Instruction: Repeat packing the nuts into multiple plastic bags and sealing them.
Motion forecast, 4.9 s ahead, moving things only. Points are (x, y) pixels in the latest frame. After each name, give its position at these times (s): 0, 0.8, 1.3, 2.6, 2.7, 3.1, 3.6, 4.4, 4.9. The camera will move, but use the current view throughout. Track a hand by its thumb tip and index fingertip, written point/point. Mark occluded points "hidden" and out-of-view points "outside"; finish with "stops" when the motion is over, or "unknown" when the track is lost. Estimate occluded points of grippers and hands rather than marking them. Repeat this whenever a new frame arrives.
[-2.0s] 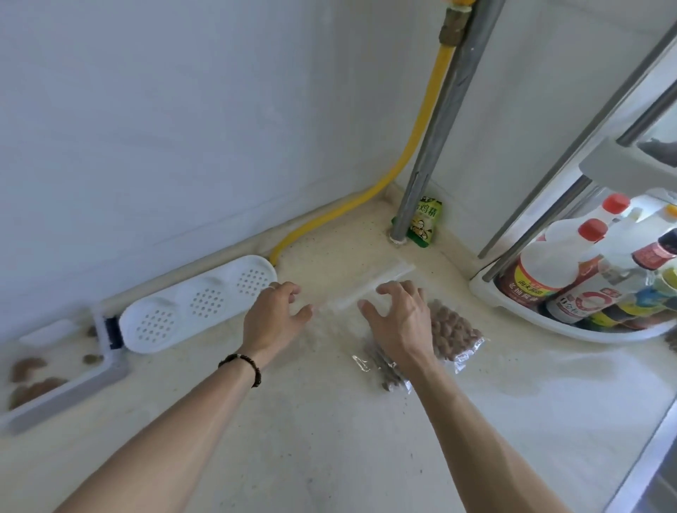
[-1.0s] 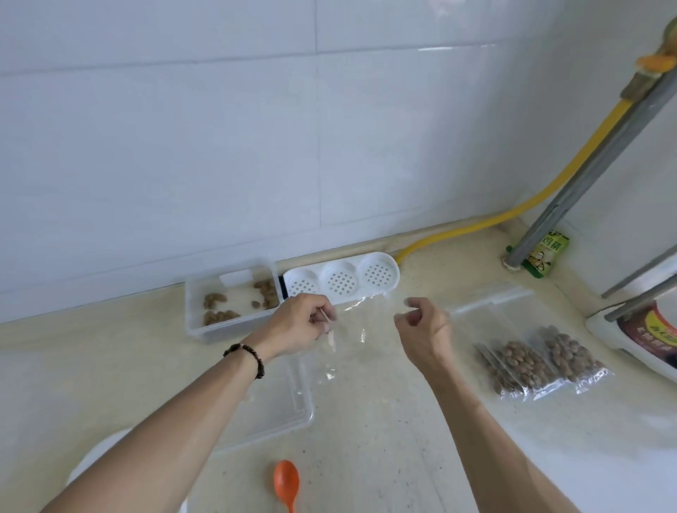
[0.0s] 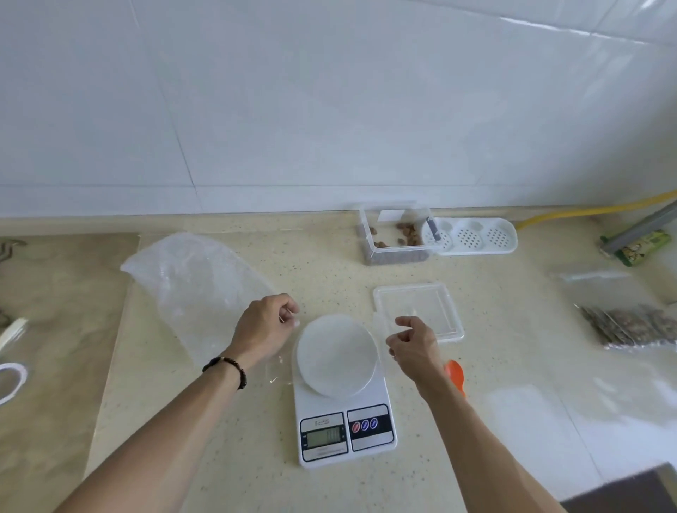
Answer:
small clear zip bag: (326, 347) (320, 344) (320, 344) (320, 344) (320, 344) (320, 344) (348, 336) (395, 291) (392, 275)
orange plastic spoon: (460, 389) (460, 389) (460, 389) (463, 404) (462, 402) (442, 357) (392, 298) (443, 244) (416, 234)
left hand: (295, 319)/(297, 314) (326, 465)/(299, 408) (333, 485)/(298, 412) (414, 395)/(400, 350) (417, 387)/(406, 344) (393, 343)/(381, 312) (344, 304)/(341, 305) (359, 262)/(362, 275) (403, 296)/(390, 228)
right hand: (396, 338)/(397, 320) (377, 441)/(384, 407) (370, 460)/(376, 414) (482, 423)/(487, 421) (477, 421)/(481, 420) (451, 378)/(451, 378) (394, 326)/(388, 322) (444, 277)/(438, 276) (408, 261)/(404, 258)

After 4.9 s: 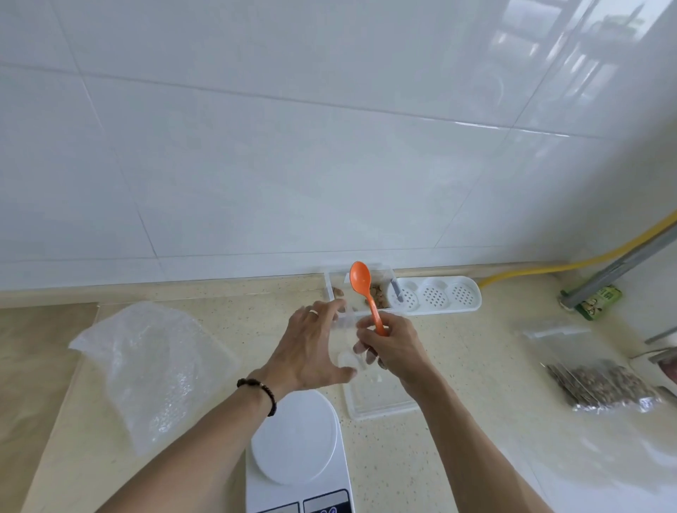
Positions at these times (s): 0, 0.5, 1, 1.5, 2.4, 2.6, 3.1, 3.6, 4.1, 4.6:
small clear zip bag: (347, 347) (323, 325) (323, 323) (324, 320) (332, 296) (339, 297) (335, 293) (319, 290) (309, 292) (314, 291)
orange plastic spoon: (372, 303) (394, 294) (397, 282) (381, 300) (389, 280) (380, 280) (381, 264) (401, 277) (371, 301) (388, 293)
left hand: (357, 370)/(344, 300) (345, 336)/(328, 289) (342, 333)/(327, 290) (343, 332)/(328, 288) (354, 309)/(335, 265) (364, 312)/(345, 262) (352, 303)/(330, 260) (336, 304)/(313, 261) (324, 303)/(307, 264) (328, 301)/(313, 260)
right hand: (362, 333)/(358, 329) (410, 320)/(399, 323) (410, 283)/(406, 277) (397, 294)/(398, 289) (412, 275)/(413, 272) (401, 273)/(400, 272) (397, 263)/(396, 263) (422, 273)/(417, 271) (391, 297)/(385, 297) (414, 296)/(409, 292)

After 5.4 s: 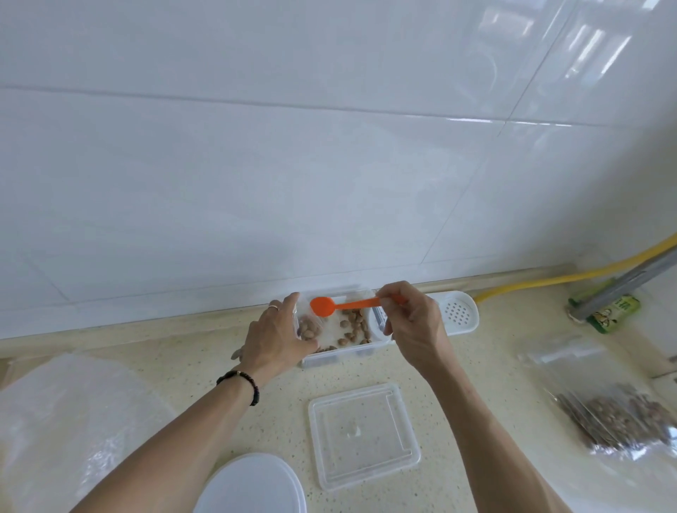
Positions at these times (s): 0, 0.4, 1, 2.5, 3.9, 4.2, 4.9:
small clear zip bag: (303, 329) (275, 340) (274, 340) (297, 327) (282, 323) (299, 322) (321, 343)
orange plastic spoon: (357, 305) (364, 316) (343, 334) (367, 294) (365, 309) (350, 305) (411, 333)
left hand: (318, 338)/(296, 290) (294, 353)/(267, 306) (288, 352)/(264, 305) (311, 335)/(287, 288) (296, 332)/(276, 283) (314, 331)/(292, 281) (338, 366)/(308, 305)
right hand: (387, 300)/(378, 301) (390, 314)/(382, 314) (372, 332)/(365, 328) (398, 292)/(387, 291) (402, 312)/(393, 308) (380, 298)/(368, 299) (447, 361)/(445, 349)

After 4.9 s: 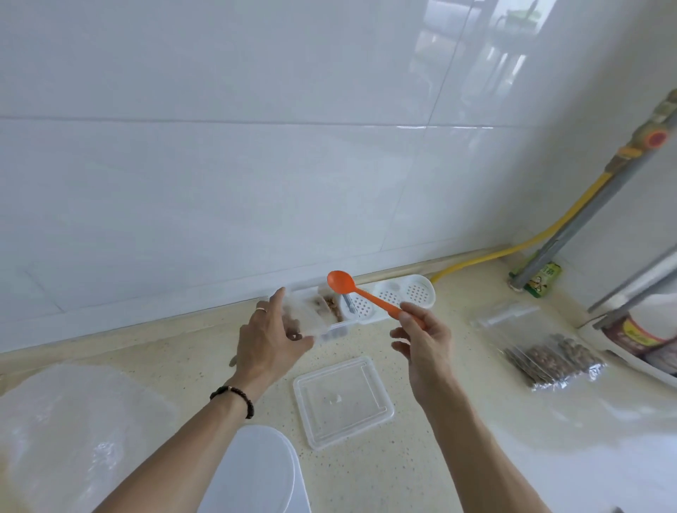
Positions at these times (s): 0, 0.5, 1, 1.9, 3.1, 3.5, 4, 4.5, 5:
small clear zip bag: (298, 318) (328, 402) (334, 419) (255, 454) (247, 464) (247, 464) (247, 464) (247, 464) (265, 451)
orange plastic spoon: (370, 297) (403, 471) (390, 499) stops
left hand: (314, 334)/(284, 288) (350, 435)/(328, 362) (356, 463)/(336, 381) (237, 430)/(242, 440) outside/(176, 510) outside/(178, 510) outside/(182, 489) (293, 430)/(280, 386) (310, 387)/(303, 383)
right hand: (400, 315)/(398, 306) (425, 502)/(423, 489) (429, 484)/(424, 492) (313, 411)/(311, 411) (251, 496)/(267, 440) (258, 500)/(274, 438) (267, 488)/(283, 428) (366, 440)/(367, 434) (328, 443)/(326, 440)

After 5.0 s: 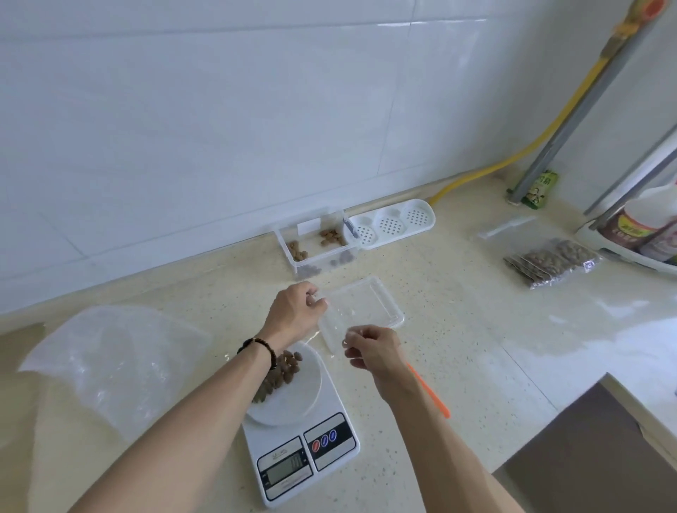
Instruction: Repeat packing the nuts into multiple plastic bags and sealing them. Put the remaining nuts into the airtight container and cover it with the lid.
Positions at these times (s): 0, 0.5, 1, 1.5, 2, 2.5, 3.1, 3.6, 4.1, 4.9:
small clear zip bag: (293, 358) (299, 287) (290, 301) (295, 324) (294, 319) (372, 279) (505, 244) (511, 262) (516, 250) (516, 250)
left hand: (325, 297)/(318, 296) (282, 257)/(280, 272) (267, 250)/(267, 266) (269, 252)/(276, 267) (301, 257)/(302, 279) (387, 228)/(386, 237) (496, 204)/(481, 219) (513, 223)/(502, 222) (482, 214)/(458, 223) (345, 293)/(316, 310)
right hand: (347, 340)/(345, 339) (326, 282)/(326, 301) (311, 272)/(308, 290) (307, 261)/(303, 275) (314, 269)/(316, 278) (417, 241)/(425, 260) (544, 235)/(562, 241) (558, 247)/(565, 244) (512, 222)/(517, 224) (376, 284)/(397, 284)

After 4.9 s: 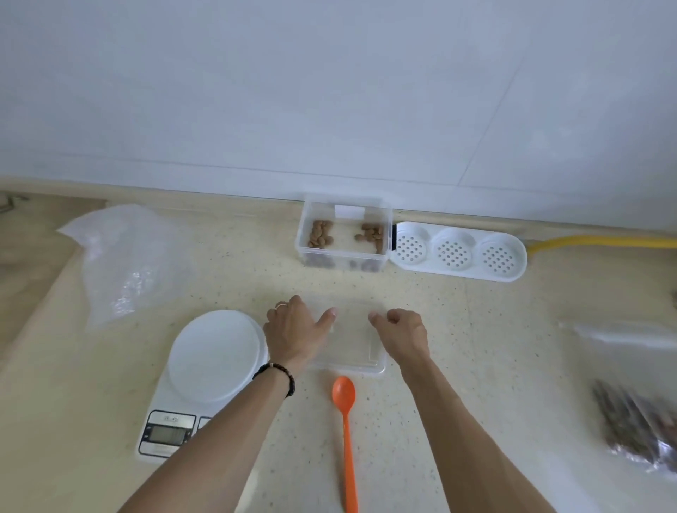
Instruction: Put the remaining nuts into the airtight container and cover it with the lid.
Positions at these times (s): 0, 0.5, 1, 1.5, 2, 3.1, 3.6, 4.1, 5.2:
orange plastic spoon: (347, 439) (347, 439) (347, 439) (347, 439) (347, 439) (347, 439) (346, 445) (355, 369) (492, 247)
clear rectangular container lid: (344, 335) (356, 273) (353, 229) (348, 228) (346, 226) stops
left hand: (331, 306)/(297, 305) (330, 253)/(311, 236) (322, 210)/(309, 202) (318, 215)/(307, 201) (354, 234)/(344, 206) (335, 349)/(326, 309) (326, 456)/(308, 422) (330, 399)/(331, 402) (470, 237)/(456, 245)
right hand: (374, 315)/(394, 330) (390, 262)/(404, 254) (390, 225)/(401, 223) (388, 228)/(391, 206) (386, 235)/(387, 240) (369, 330)/(382, 321) (349, 435)/(347, 441) (352, 378)/(347, 382) (489, 250)/(481, 252)

